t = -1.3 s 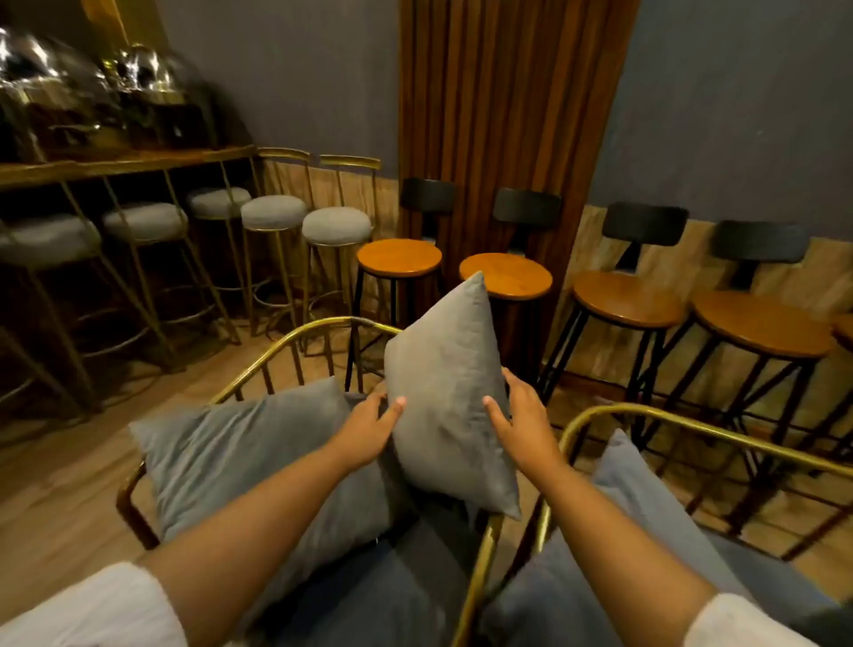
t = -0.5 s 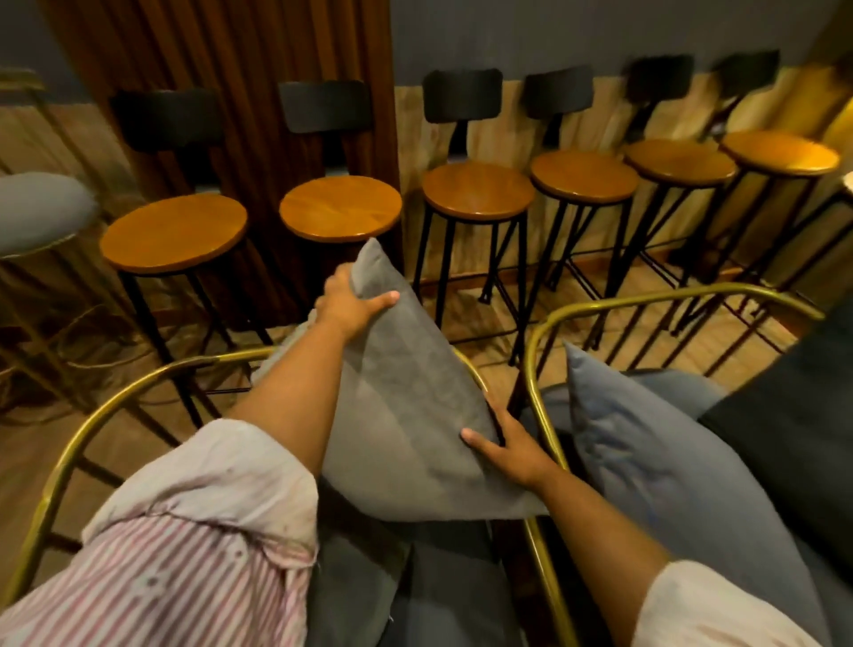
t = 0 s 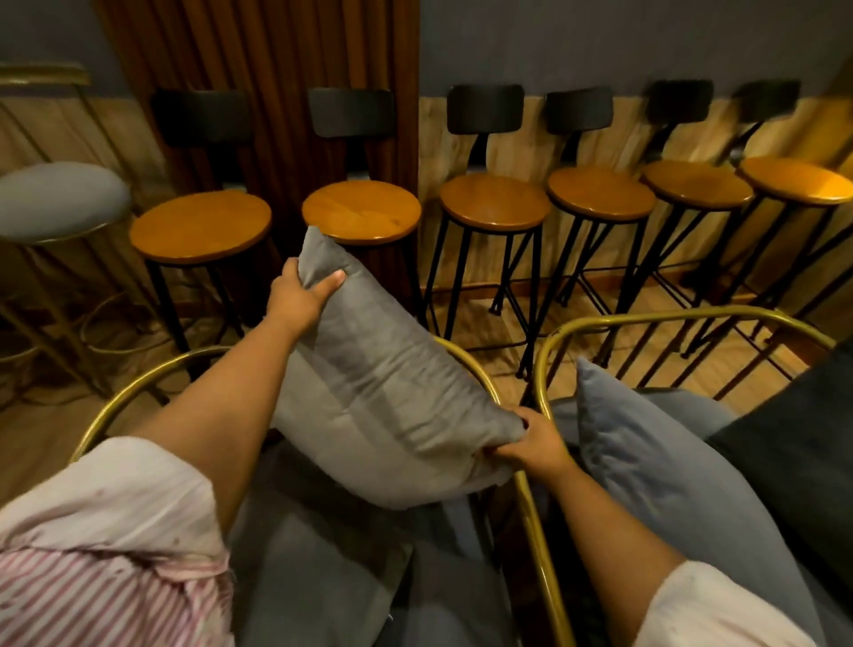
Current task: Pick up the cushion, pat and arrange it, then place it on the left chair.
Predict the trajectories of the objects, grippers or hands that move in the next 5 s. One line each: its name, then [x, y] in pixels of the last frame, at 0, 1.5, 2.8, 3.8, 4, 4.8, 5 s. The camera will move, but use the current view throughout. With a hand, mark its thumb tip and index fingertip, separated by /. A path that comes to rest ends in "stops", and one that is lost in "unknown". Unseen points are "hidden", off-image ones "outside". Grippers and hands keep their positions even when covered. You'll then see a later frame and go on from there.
light gray velvet cushion: [386, 390] [304, 454] [800, 469] [758, 448] stops
flat gray cushion: [313, 567] [313, 567] [313, 567] [313, 567] [313, 567] outside outside
left hand: [345, 267]/[305, 258] [203, 441]/[149, 419] [760, 362]/[655, 348] [632, 428]/[592, 402] [486, 485]/[447, 451] [102, 635]/[57, 604] [111, 641]/[56, 616]
right hand: [486, 452]/[492, 419] [393, 454]/[415, 429] outside [710, 403]/[697, 375] [569, 443]/[562, 411] [286, 631]/[354, 599] [305, 638]/[369, 610]

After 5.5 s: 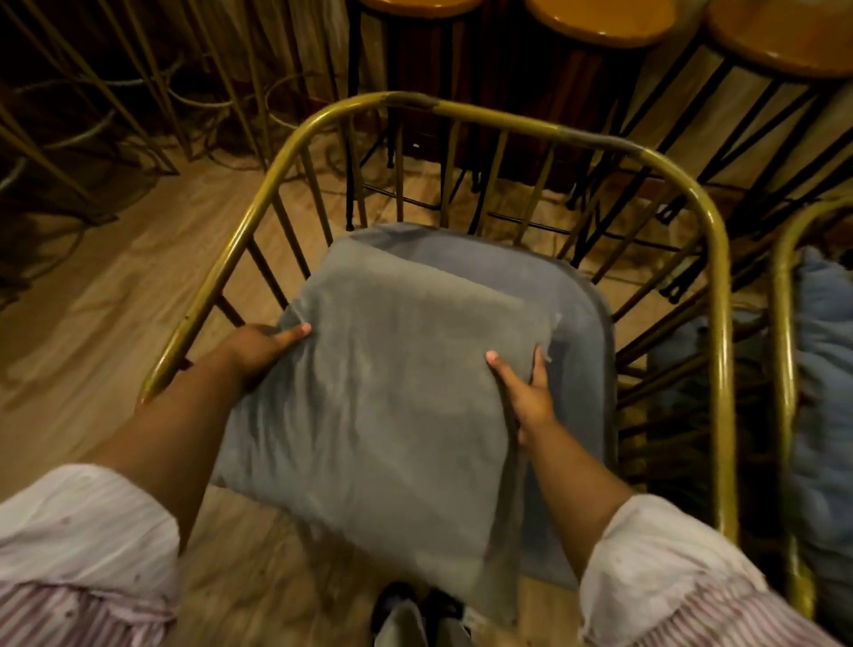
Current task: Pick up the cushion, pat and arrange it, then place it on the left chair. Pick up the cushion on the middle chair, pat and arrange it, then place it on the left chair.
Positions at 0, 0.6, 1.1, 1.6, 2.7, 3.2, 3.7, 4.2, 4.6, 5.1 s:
light gray velvet cushion: outside outside outside outside outside outside outside outside [738, 81] [568, 29]
flat gray cushion: [397, 407] [459, 406] [442, 428] [431, 407] stops
left hand: [313, 323]/[289, 341] [382, 371]/[334, 350] [379, 387]/[333, 355] [515, 339]/[482, 356] outside outside outside outside outside [479, 55]/outside
right hand: [487, 354]/[537, 346] [544, 374]/[594, 357] [522, 401]/[575, 383] [604, 386]/[609, 372] outside outside outside outside outside [664, 93]/[712, 84]

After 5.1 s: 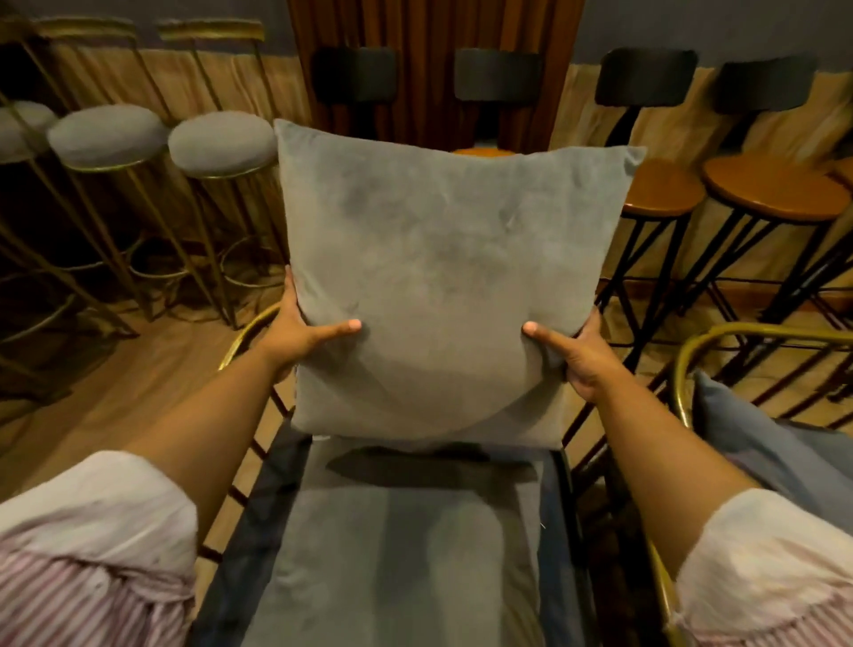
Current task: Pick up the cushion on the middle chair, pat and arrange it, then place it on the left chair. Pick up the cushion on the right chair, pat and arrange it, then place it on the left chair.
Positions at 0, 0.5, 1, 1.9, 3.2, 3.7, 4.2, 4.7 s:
light gray velvet cushion: [437, 287] [444, 315] [437, 346] [471, 377] stops
left hand: [367, 323]/[296, 262] [383, 351]/[333, 307] [376, 368]/[329, 344] [525, 441]/[494, 420] outside outside outside outside
right hand: [521, 327]/[565, 294] [500, 364]/[551, 339] [492, 382]/[542, 368] [626, 424]/[612, 422] outside outside outside outside

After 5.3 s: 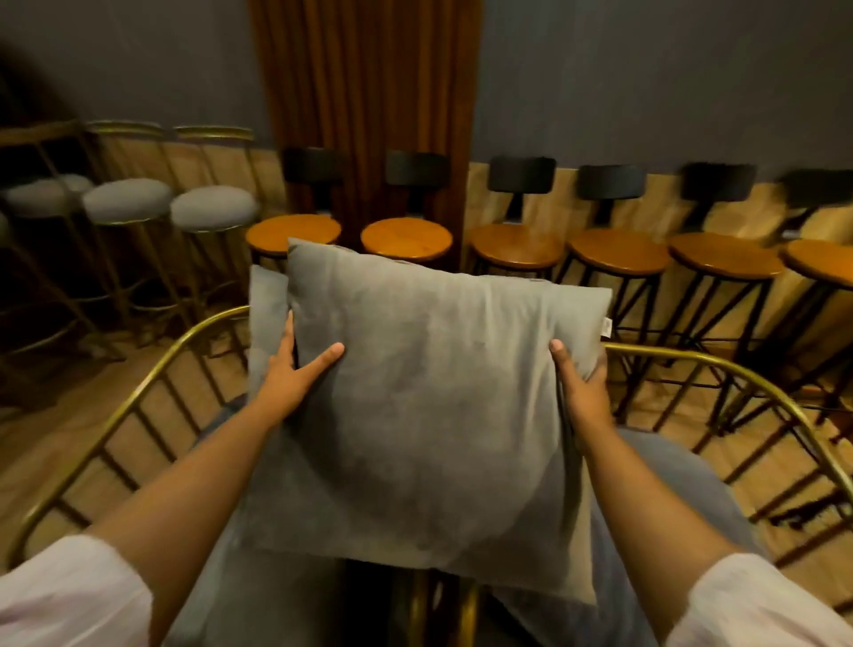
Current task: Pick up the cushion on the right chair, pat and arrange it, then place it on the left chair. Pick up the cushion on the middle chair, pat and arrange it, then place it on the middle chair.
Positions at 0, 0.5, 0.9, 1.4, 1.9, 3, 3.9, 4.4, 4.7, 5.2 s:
gray velvet cushion with zipper: [433, 414] [267, 463] [283, 484] [270, 478] [289, 436] stops
blue-gray velvet cushion: [606, 574] [606, 574] [606, 574] [606, 574] [560, 519] [558, 541] [632, 592] [621, 595] [614, 616] [633, 515]
left hand: [344, 341]/[294, 305] [167, 370]/[142, 354] [220, 437]/[194, 404] [309, 403]/[288, 396] [557, 443]/[527, 419] [572, 439]/[533, 398] [618, 527]/[557, 486] [603, 534]/[558, 503] [617, 543]/[544, 514] [624, 538]/[582, 513]
right hand: [554, 341]/[588, 336] [338, 367]/[378, 361] [287, 413]/[325, 384] [357, 429]/[367, 428] [617, 478]/[626, 479] [662, 513]/[681, 532] [746, 536]/[769, 533] [759, 549]/[772, 536] [751, 569]/[765, 551] [672, 525]/[672, 504]

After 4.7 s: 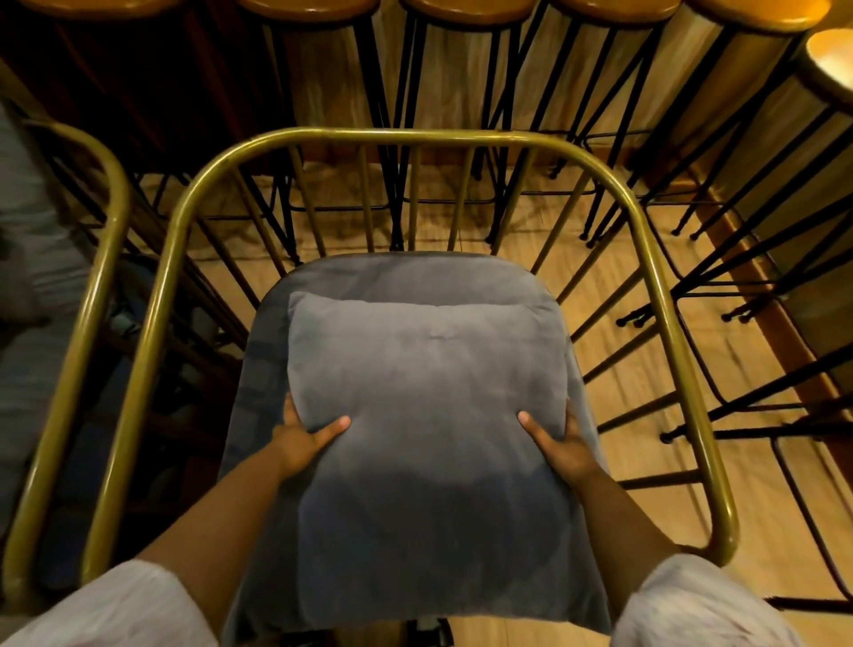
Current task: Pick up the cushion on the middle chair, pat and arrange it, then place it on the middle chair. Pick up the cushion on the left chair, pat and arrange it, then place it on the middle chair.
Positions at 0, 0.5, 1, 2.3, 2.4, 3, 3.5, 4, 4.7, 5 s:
gray velvet cushion with zipper: outside outside outside outside outside outside [224, 332] [422, 204] [430, 146] [431, 186]
left hand: [357, 415]/[294, 388] [302, 433]/[275, 398] outside outside outside outside outside [262, 110]/[241, 130] [332, 145]/[290, 141] [340, 180]/[298, 164]
right hand: [520, 413]/[552, 383] [393, 394]/[421, 357] outside outside outside outside [291, 247]/[420, 208] [567, 142]/[620, 130] [515, 141]/[572, 133] [512, 183]/[559, 178]

